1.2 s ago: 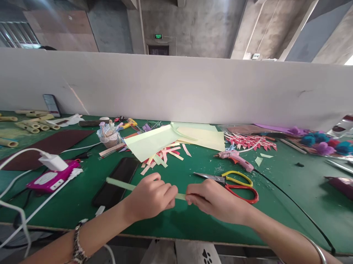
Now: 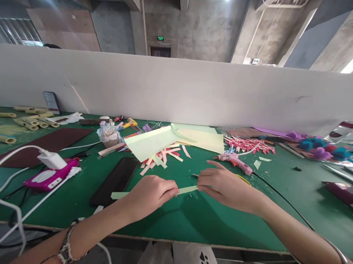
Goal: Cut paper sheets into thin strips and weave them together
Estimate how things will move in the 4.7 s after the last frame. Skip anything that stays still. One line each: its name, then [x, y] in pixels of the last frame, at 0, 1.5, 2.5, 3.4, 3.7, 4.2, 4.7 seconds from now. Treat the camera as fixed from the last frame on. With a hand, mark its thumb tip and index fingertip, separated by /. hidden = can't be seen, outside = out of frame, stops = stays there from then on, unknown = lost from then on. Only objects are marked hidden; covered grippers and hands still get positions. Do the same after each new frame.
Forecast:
light green paper strip: [168, 193] [149, 192] [174, 177] [185, 191] [184, 193] [165, 186] [161, 188]
left hand: [177, 190]/[171, 202] [179, 184]/[177, 191] [135, 169]/[129, 179] [181, 193]/[171, 202] [181, 192]/[175, 206] [162, 187]/[156, 200] [177, 186]/[175, 190]
right hand: [199, 187]/[201, 196] [191, 185]/[198, 194] [206, 182]/[212, 193] [192, 191]/[191, 196] [198, 193]/[199, 198] [225, 169]/[224, 176] [193, 186]/[200, 195]

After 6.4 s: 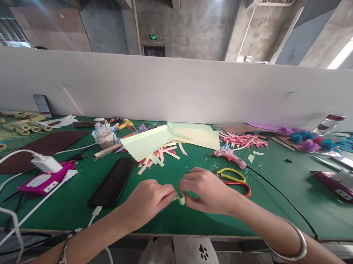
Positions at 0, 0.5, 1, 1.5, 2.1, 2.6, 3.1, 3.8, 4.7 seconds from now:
light green paper strip: [181, 198] [183, 196] [181, 194] [177, 199] [173, 176] [194, 193] [193, 204] [186, 195] [176, 203]
left hand: [174, 192]/[163, 205] [180, 198]/[171, 210] [175, 195]/[167, 210] [172, 199]/[164, 211] [145, 175]/[137, 184] [170, 161]/[157, 168] [180, 159]/[176, 165] [181, 161]/[178, 171] [184, 165]/[181, 179]
right hand: [190, 192]/[189, 197] [191, 203]/[192, 205] [211, 191]/[215, 194] [197, 186]/[193, 182] [203, 174]/[209, 185] [177, 181]/[176, 171] [174, 170]/[175, 175] [182, 165]/[185, 177] [183, 165]/[186, 179]

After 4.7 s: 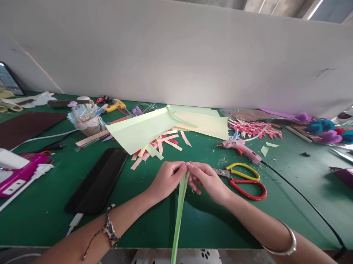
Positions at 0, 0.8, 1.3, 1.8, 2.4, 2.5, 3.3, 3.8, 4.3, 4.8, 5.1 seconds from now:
light green paper strip: [179, 216] [187, 221] [183, 216] [186, 213] [176, 208] [178, 206] [179, 201] [179, 196] [183, 191] [185, 189] [182, 186]
left hand: [190, 163]/[184, 179] [185, 158]/[177, 174] [192, 165]/[190, 181] [186, 158]/[177, 174] [187, 161]/[176, 175] [186, 159]/[176, 175] [192, 164]/[186, 182] [186, 159]/[181, 178] [187, 161]/[178, 179] [191, 166]/[186, 183] [185, 159]/[176, 175]

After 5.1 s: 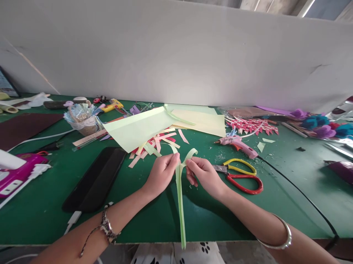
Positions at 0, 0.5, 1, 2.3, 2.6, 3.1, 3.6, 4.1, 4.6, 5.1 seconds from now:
light green paper strip: [179, 182] [182, 178] [182, 175] [183, 158] [183, 153] [180, 149] [177, 147] [185, 146] [188, 150] [177, 138]
left hand: [181, 155]/[173, 172] [183, 158]/[173, 173] [187, 161]/[181, 178] [186, 160]/[182, 177] [187, 158]/[184, 175] [185, 156]/[182, 175] [183, 155]/[181, 175] [186, 159]/[185, 181] [186, 157]/[184, 177] [173, 146]/[177, 167]
right hand: [185, 158]/[190, 174] [185, 158]/[190, 174] [185, 158]/[190, 173] [185, 158]/[189, 175] [191, 154]/[194, 170] [187, 156]/[192, 175] [185, 158]/[191, 175] [185, 159]/[192, 175] [188, 156]/[192, 173] [188, 158]/[195, 173]

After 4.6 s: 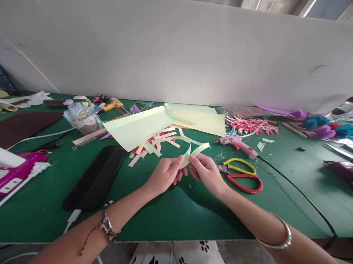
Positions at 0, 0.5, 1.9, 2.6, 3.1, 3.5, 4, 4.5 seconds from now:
light green paper strip: [188, 149] [177, 137] [188, 156] stops
light green paper strip: hidden [203, 147] [207, 155] stops
curved light green paper strip: [176, 118] [176, 118] [176, 118] [177, 104] [162, 169] [165, 172] [165, 172] hidden
light green folded paper sheet: [137, 128] [137, 128] [137, 128] [136, 118] [136, 75] [146, 102] [145, 104] [144, 106]
pale yellow paper sheet: [199, 121] [199, 121] [199, 121] [199, 121] [199, 121] [188, 108] [163, 81] [171, 190]
left hand: [186, 156]/[184, 177] [173, 146]/[177, 166] [147, 151]/[152, 140] [120, 131]/[127, 134] [105, 78]/[112, 79] [146, 113]/[144, 106] [152, 119]/[161, 92] [166, 222]/[169, 222]
right hand: [188, 155]/[192, 173] [188, 157]/[195, 173] [187, 139]/[193, 143] [185, 115]/[185, 112] [184, 148]/[185, 145] unknown

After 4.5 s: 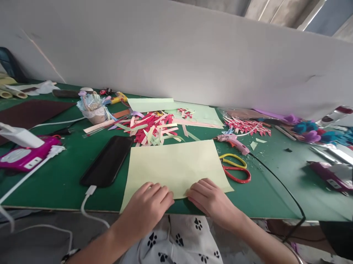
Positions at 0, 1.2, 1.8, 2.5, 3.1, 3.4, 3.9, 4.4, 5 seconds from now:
pale yellow paper sheet: [174, 172] [179, 171] [180, 170] [175, 120] [173, 107] [175, 130] [176, 148] [175, 149] [180, 148]
left hand: [169, 197]/[170, 199] [132, 200]/[147, 199] [129, 201]/[143, 196] [153, 85]/[163, 62] [197, 66]/[193, 84] [195, 78]/[190, 92] [189, 92]/[187, 100] [194, 87]/[189, 100] [190, 87]/[183, 98]
right hand: [191, 195]/[190, 199] [227, 180]/[227, 170] [229, 187]/[224, 188] [212, 77]/[213, 80] [205, 71]/[204, 78] [202, 77]/[210, 97] [193, 90]/[201, 102] [195, 88]/[203, 101] [193, 89]/[198, 104]

